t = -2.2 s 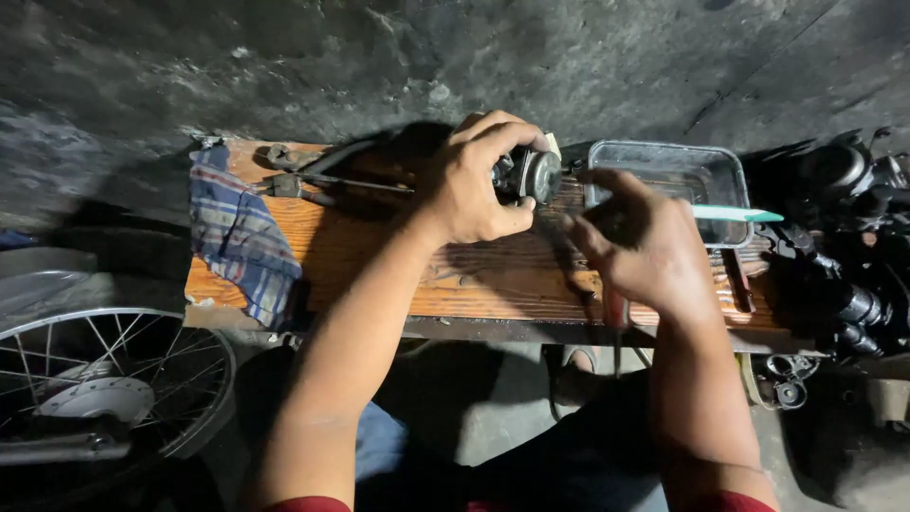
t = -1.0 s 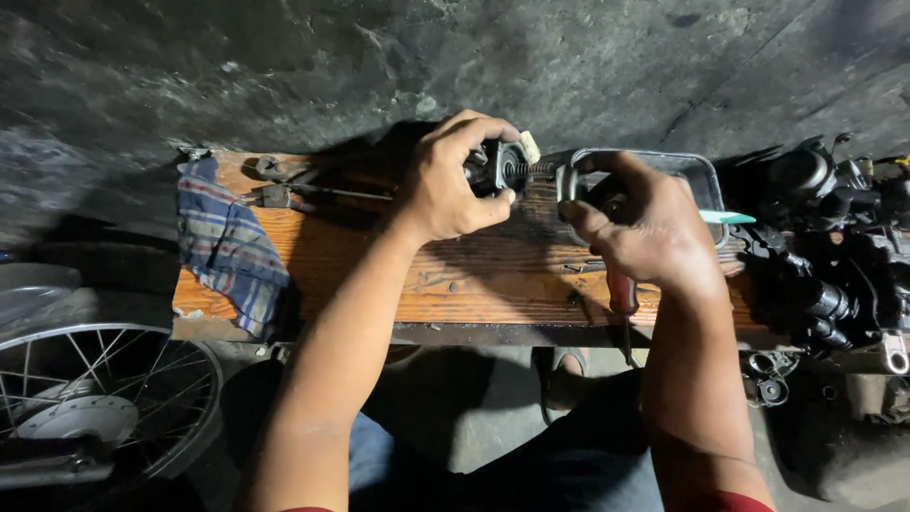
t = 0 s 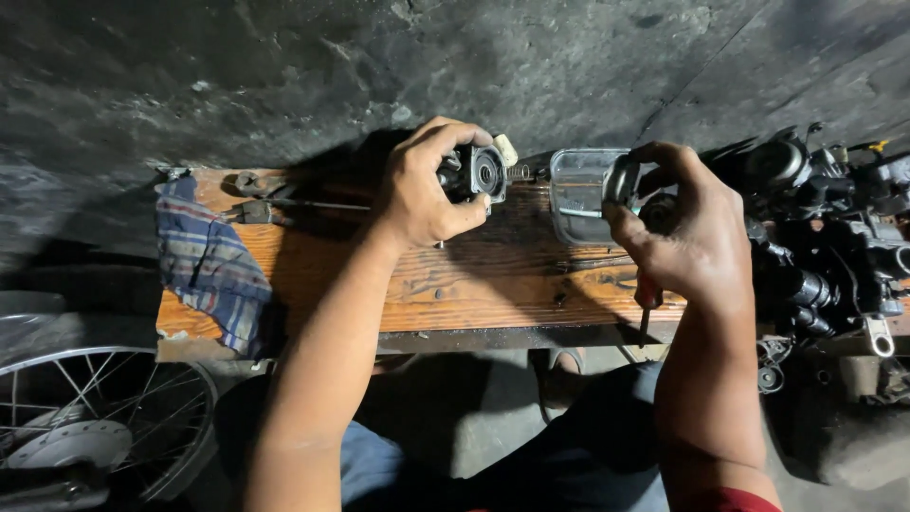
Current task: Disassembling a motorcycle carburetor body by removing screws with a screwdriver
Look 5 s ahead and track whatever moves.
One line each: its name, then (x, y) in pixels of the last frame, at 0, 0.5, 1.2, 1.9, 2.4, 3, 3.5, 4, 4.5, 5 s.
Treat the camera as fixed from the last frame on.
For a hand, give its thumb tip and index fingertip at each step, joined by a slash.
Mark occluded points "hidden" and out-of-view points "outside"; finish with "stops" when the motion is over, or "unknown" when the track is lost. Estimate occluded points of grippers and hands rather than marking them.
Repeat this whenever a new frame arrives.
metal carburetor body: (471, 174) (471, 174) (470, 173) (469, 173) (481, 183) (490, 197) (486, 189) (493, 195) (489, 194) (482, 190)
round carburetor top cap: (621, 185) (590, 182) (597, 180) (580, 187) stops
long coil spring: (516, 172) (512, 172) (507, 172) (503, 171) (526, 181) (529, 203) (607, 209) (594, 250) (550, 246) (550, 246)
throttle slide with black diaphragm: (486, 172) (485, 172) (483, 172) (483, 172) (497, 183) (501, 197) (497, 187) (504, 191) (500, 191) (494, 187)
red flag-pattern screwdriver: (648, 289) (646, 269) (642, 261) (663, 272) (628, 287) (564, 297) (676, 313) (654, 329) (655, 329) (687, 343)
left hand: (482, 200)/(485, 146) (480, 198)/(485, 146) (480, 199)/(485, 145) (479, 197)/(484, 145) (488, 209)/(502, 157) (496, 223)/(511, 175) (489, 217)/(506, 165) (494, 217)/(508, 169) (491, 217)/(508, 167) (484, 215)/(500, 164)
right hand: (617, 215)/(636, 163) (589, 210)/(605, 161) (590, 194)/(598, 170) (641, 163)/(638, 149) (613, 195)/(620, 185) (528, 236)/(531, 209) (638, 229)/(640, 235) (600, 259)/(612, 255) (601, 256)/(631, 243) (666, 253)/(677, 211)

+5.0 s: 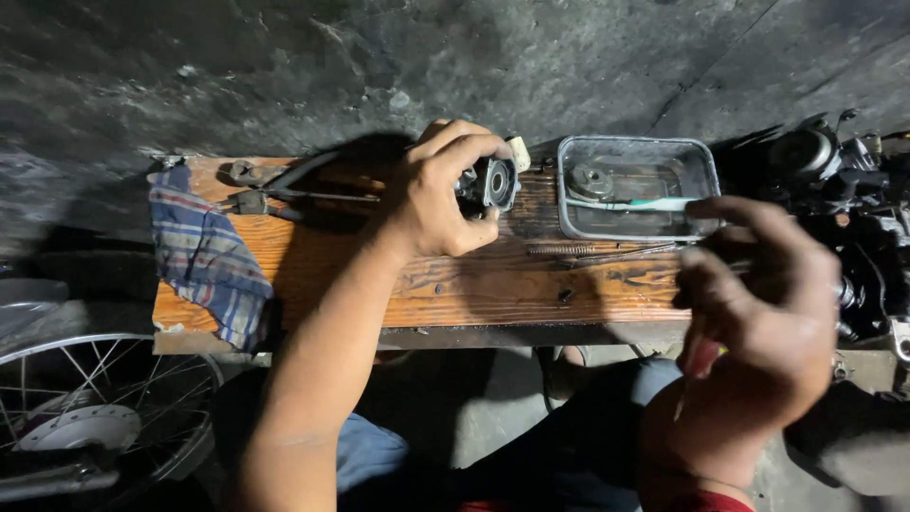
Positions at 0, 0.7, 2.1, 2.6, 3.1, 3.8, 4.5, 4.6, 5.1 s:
metal carburetor body: (485, 185) (490, 192) (490, 190) (491, 189) (492, 188) (491, 190) (491, 190) (493, 190) (500, 174)
throttle slide with black diaphragm: (498, 182) (509, 192) (527, 190) (557, 187) (565, 183) (565, 186) (557, 195) (561, 196) (570, 208)
red flag-pattern screwdriver: (701, 354) (557, 325) (563, 333) (593, 330) (594, 318) (604, 311) (602, 312) (605, 313) (613, 341)
left hand: (486, 211)/(504, 158) (495, 219)/(515, 163) (497, 219)/(518, 159) (502, 216)/(516, 157) (521, 182)/(520, 184) (522, 181)/(520, 184) (522, 181)/(517, 183) (523, 181)/(516, 183) (535, 192)/(522, 191)
right hand: (682, 257)/(695, 211) (504, 257)/(494, 193) (512, 263)/(509, 196) (551, 257)/(547, 189) (571, 230)/(568, 181) (579, 224)/(587, 203) (568, 231)/(579, 222) (573, 221)/(592, 203) (563, 234)/(592, 191)

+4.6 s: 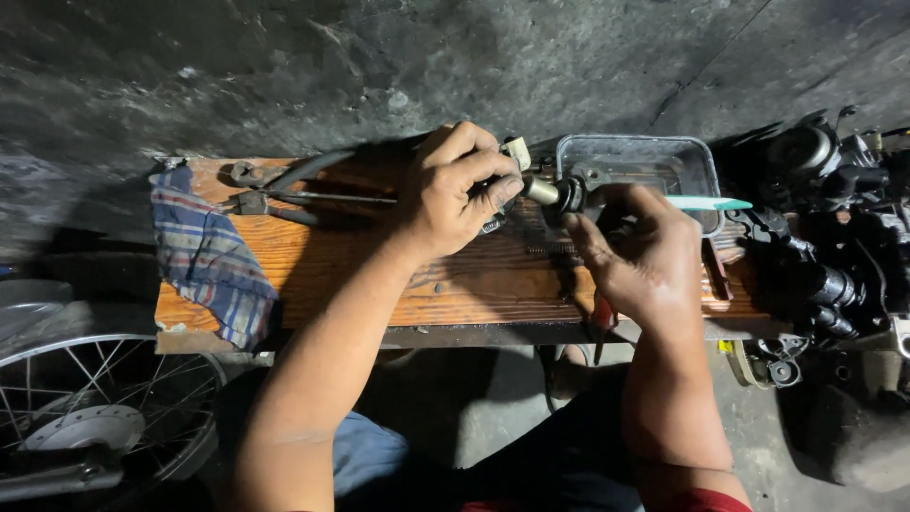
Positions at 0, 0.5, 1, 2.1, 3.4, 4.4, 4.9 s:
metal carburetor body: (491, 188) (497, 171) (504, 176) (497, 179) (497, 185) (506, 175) (506, 172)
throttle slide with black diaphragm: (557, 192) (563, 205) (561, 228) (688, 250) (661, 276) stops
red flag-pattern screwdriver: (603, 310) (611, 337) hidden (724, 337) (735, 293) (669, 269) (669, 269)
left hand: (520, 179)/(514, 180) (532, 189)/(520, 188) (546, 215)/(528, 204) (518, 187)/(511, 140) (509, 240)/(516, 127) (512, 230)/(509, 128) (502, 207)/(500, 111)
right hand: (571, 218)/(590, 200) (561, 231)/(589, 187) (539, 241)/(555, 206) (710, 260)/(727, 257) (873, 236)/(878, 242) (693, 234)/(740, 200) (694, 237)/(740, 207)

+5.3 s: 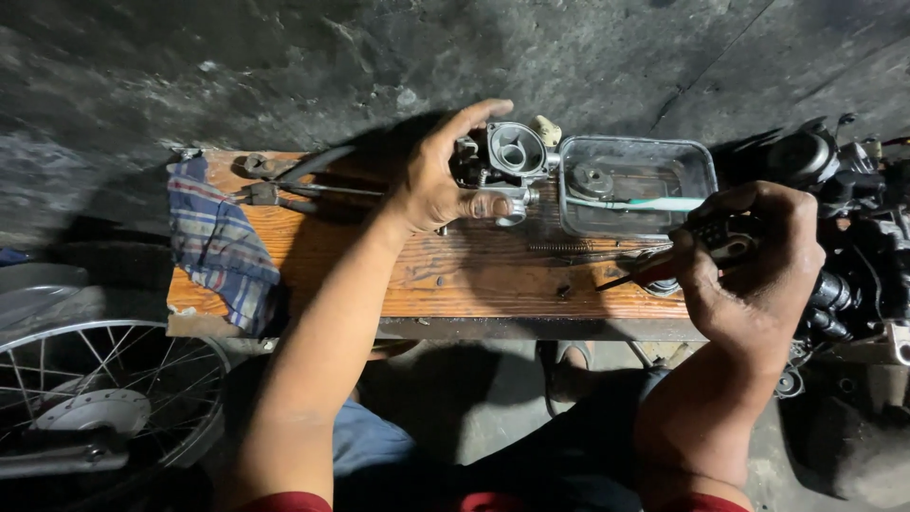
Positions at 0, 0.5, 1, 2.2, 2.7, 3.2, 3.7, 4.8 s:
red flag-pattern screwdriver: (663, 265) (659, 260) (670, 259) (672, 242) (680, 245) (685, 242) (687, 241) (719, 244)
left hand: (503, 208)/(504, 109) (492, 190)/(492, 108) (473, 172)/(502, 109) (510, 184)/(493, 137) (513, 190)/(482, 136) (517, 195)/(465, 147) (508, 193)/(477, 117) (504, 157)/(459, 166)
right hand: (693, 231)/(734, 204) (688, 226)/(723, 199) (701, 225)/(756, 206) (719, 221)/(775, 208) (737, 227)/(803, 220) (746, 228)/(806, 223) (751, 228)/(813, 226) (789, 235)/(848, 236)

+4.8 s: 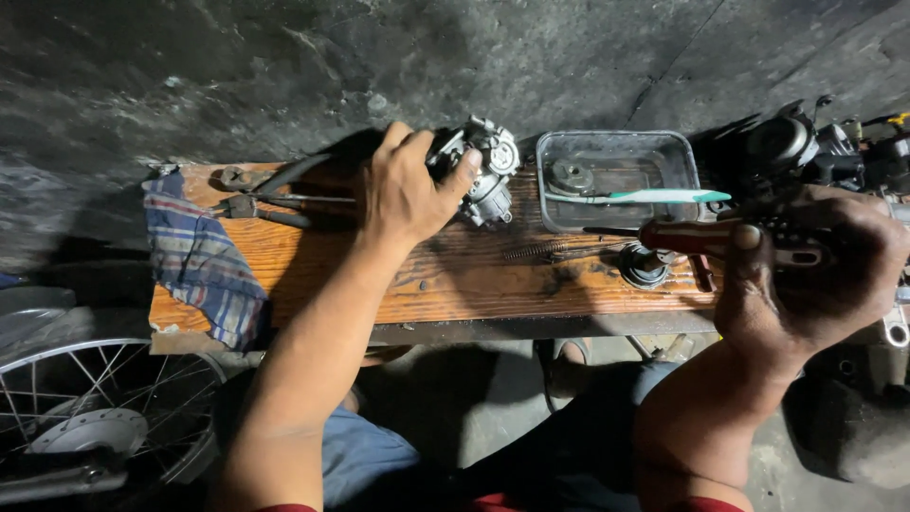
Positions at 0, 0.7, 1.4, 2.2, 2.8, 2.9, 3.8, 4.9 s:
metal carburetor body: (476, 168) (477, 173) (475, 171) (485, 171) (492, 188) stops
red flag-pattern screwdriver: (688, 238) (667, 234) (664, 238) (673, 241) (629, 223) (618, 219) (598, 207) (594, 211)
left hand: (473, 158)/(433, 169) (481, 162)/(440, 173) (483, 187)/(448, 138) (500, 239)/(473, 126) (489, 245)/(490, 135) (494, 241)/(493, 138) (495, 231)/(485, 134) (513, 235)/(489, 131)
right hand: (755, 225)/(815, 224) (728, 219)/(791, 212) (727, 220)/(784, 214) (758, 231)/(805, 217) (677, 221)/(733, 189) (665, 221)/(718, 194) (634, 211)/(682, 191) (624, 209)/(667, 192)

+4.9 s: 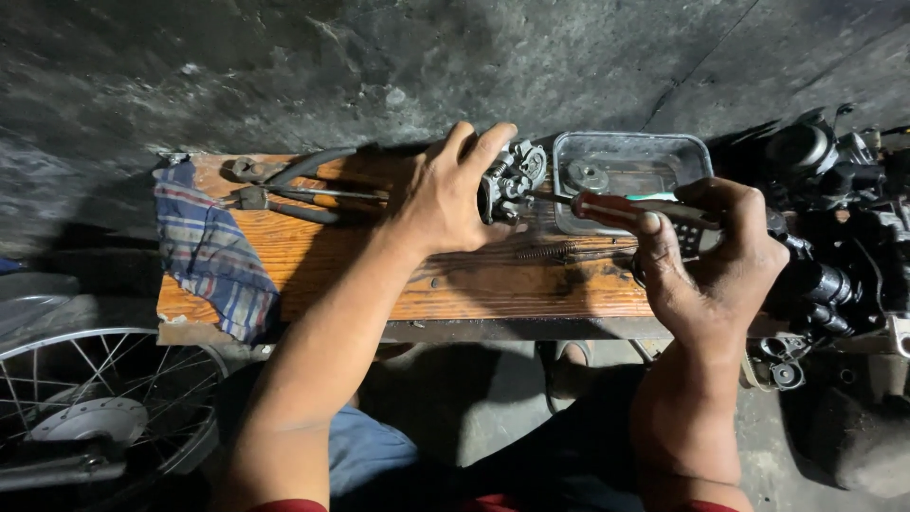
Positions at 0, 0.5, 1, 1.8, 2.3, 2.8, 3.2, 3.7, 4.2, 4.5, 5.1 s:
left hand: (530, 234)/(509, 128) (530, 233)/(509, 128) (532, 236)/(509, 129) (528, 236)/(506, 129) (529, 234)/(508, 128) (527, 232)/(508, 126) (529, 225)/(504, 120) (527, 228)/(504, 124) (523, 227)/(504, 121) (509, 229)/(504, 122) (518, 193)/(497, 118)
right hand: (651, 211)/(694, 196) (656, 207)/(699, 190) (654, 206)/(700, 190) (653, 205)/(696, 186) (655, 206)/(698, 188) (649, 208)/(695, 192) (640, 246)/(678, 220) (675, 210)/(693, 191) (666, 222)/(696, 188) (644, 241)/(702, 189) (648, 230)/(697, 192)

